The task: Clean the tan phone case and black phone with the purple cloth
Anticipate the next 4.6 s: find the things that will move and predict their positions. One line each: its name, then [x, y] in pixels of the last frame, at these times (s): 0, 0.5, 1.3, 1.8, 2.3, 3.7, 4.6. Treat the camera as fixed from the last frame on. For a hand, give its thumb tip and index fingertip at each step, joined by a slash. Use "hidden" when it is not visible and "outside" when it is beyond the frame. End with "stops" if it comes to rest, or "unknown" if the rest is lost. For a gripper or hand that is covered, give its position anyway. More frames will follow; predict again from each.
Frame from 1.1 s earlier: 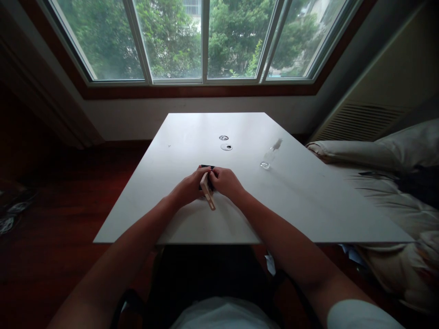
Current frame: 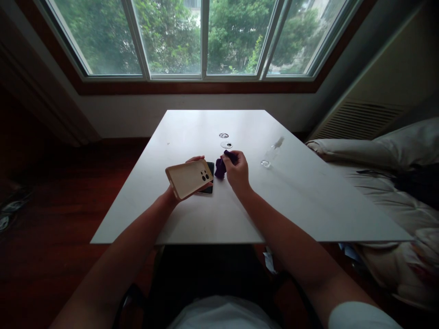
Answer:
tan phone case: [189, 178] [193, 184] [195, 188] [194, 188] [191, 185] [206, 193] hidden
purple cloth: [224, 164] [222, 163] [210, 172] [209, 172] [209, 171] [210, 181] [221, 176]
left hand: [209, 188]/[201, 158] [209, 186]/[204, 158] [201, 178]/[203, 161] [198, 178]/[202, 161] [197, 177]/[198, 158] [202, 182]/[211, 166] unknown
right hand: [223, 155]/[223, 153] [216, 160]/[215, 157] [211, 174]/[204, 169] [211, 175]/[201, 170] [206, 174]/[201, 169] [208, 177]/[204, 180] [210, 168]/[210, 167]

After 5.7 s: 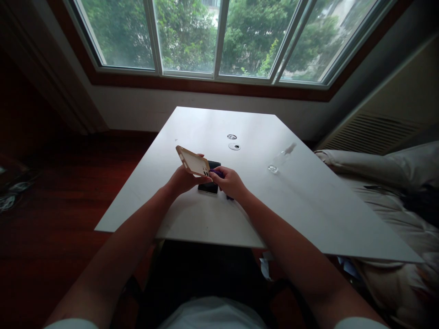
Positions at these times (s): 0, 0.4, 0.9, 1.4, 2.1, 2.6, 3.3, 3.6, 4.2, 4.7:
tan phone case: hidden [202, 166] [206, 162] [208, 161] [201, 161] [198, 161] [209, 169] [216, 180] [209, 178] [212, 183]
purple cloth: [219, 175] [221, 172] [219, 174] [218, 176] [228, 166] [226, 168] [217, 174] [218, 173] [221, 171] [223, 170]
right hand: [211, 174]/[211, 176] [214, 172]/[214, 170] [213, 177]/[213, 171] [212, 178]/[212, 174] [223, 164]/[223, 159] [220, 167]/[220, 161] [213, 176]/[207, 170] [213, 176]/[209, 176] [217, 173]/[214, 166] [219, 170]/[217, 165]

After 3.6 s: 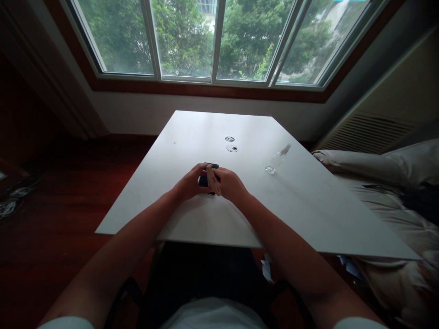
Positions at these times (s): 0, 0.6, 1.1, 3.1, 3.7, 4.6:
tan phone case: [213, 181] [206, 179] [209, 184] [207, 182] [221, 192] [211, 182]
purple cloth: [215, 174] [218, 172] stops
left hand: [213, 190]/[212, 167] [213, 183]/[210, 160] [216, 187]/[215, 163] [215, 188]/[213, 161] [216, 193]/[222, 169] [216, 189]/[216, 161]
right hand: [210, 177]/[207, 177] [214, 174]/[211, 167] [216, 171]/[214, 167] [215, 172]/[215, 170] stops

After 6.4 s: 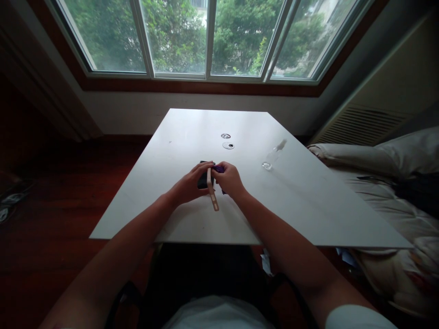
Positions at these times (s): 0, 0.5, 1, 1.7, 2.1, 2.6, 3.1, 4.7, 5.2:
tan phone case: [212, 190] [192, 172] [192, 170] [195, 156] [202, 160] [201, 166] [203, 165] [190, 156] [200, 169]
purple cloth: [219, 169] [218, 169] [218, 169] [218, 169] [218, 170] [216, 171] [218, 169] [219, 195] [214, 177]
left hand: [213, 190]/[215, 165] [210, 183]/[202, 153] [208, 183]/[201, 154] [199, 171]/[205, 163] [196, 166]/[205, 166] [197, 162]/[197, 164] [197, 162]/[199, 162] [192, 170]/[187, 158] unknown
right hand: [211, 170]/[213, 171] [210, 168]/[212, 170] [209, 167]/[210, 167] [210, 168]/[211, 165] [208, 169]/[210, 165] [207, 171]/[209, 168] [210, 167]/[211, 165] [202, 172]/[199, 169] [208, 169]/[204, 165]

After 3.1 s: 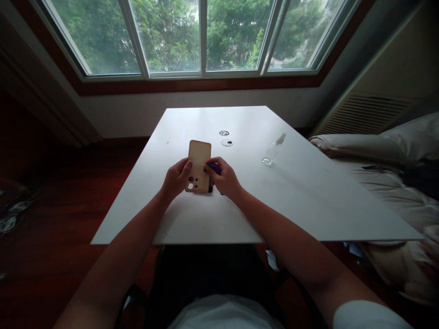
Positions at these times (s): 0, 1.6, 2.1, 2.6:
tan phone case: [199, 165] [186, 157] [196, 169] [206, 181]
purple cloth: [215, 168] [217, 195] [211, 177] [217, 194]
left hand: [192, 162]/[195, 162] [187, 171]/[181, 159] unknown
right hand: [206, 167]/[207, 164] [198, 173]/[196, 169] [204, 169]/[201, 164] [199, 169]/[202, 168]

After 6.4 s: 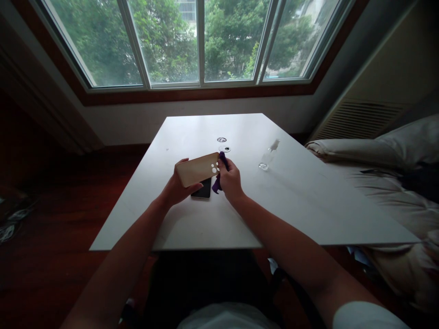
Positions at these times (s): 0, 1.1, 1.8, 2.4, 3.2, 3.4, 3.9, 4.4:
tan phone case: [198, 170] [195, 177] [190, 180] [185, 186] [184, 188] [185, 187] [182, 189] [183, 193]
purple cloth: [220, 173] [218, 173] [213, 177] [205, 182] [205, 182] [204, 182] [206, 181] [216, 169]
left hand: [201, 187]/[186, 160] [172, 160]/[192, 169] [179, 167]/[195, 164] [177, 165]/[190, 156] [186, 174]/[190, 157] [187, 171]/[190, 157] [187, 172]/[190, 161] [190, 175]/[193, 164]
right hand: [220, 160]/[215, 159] [215, 161]/[214, 164] [209, 164]/[208, 168] [204, 173]/[201, 167] [203, 174]/[200, 168] [202, 174]/[198, 169] [207, 169]/[204, 172] [221, 157]/[218, 162]

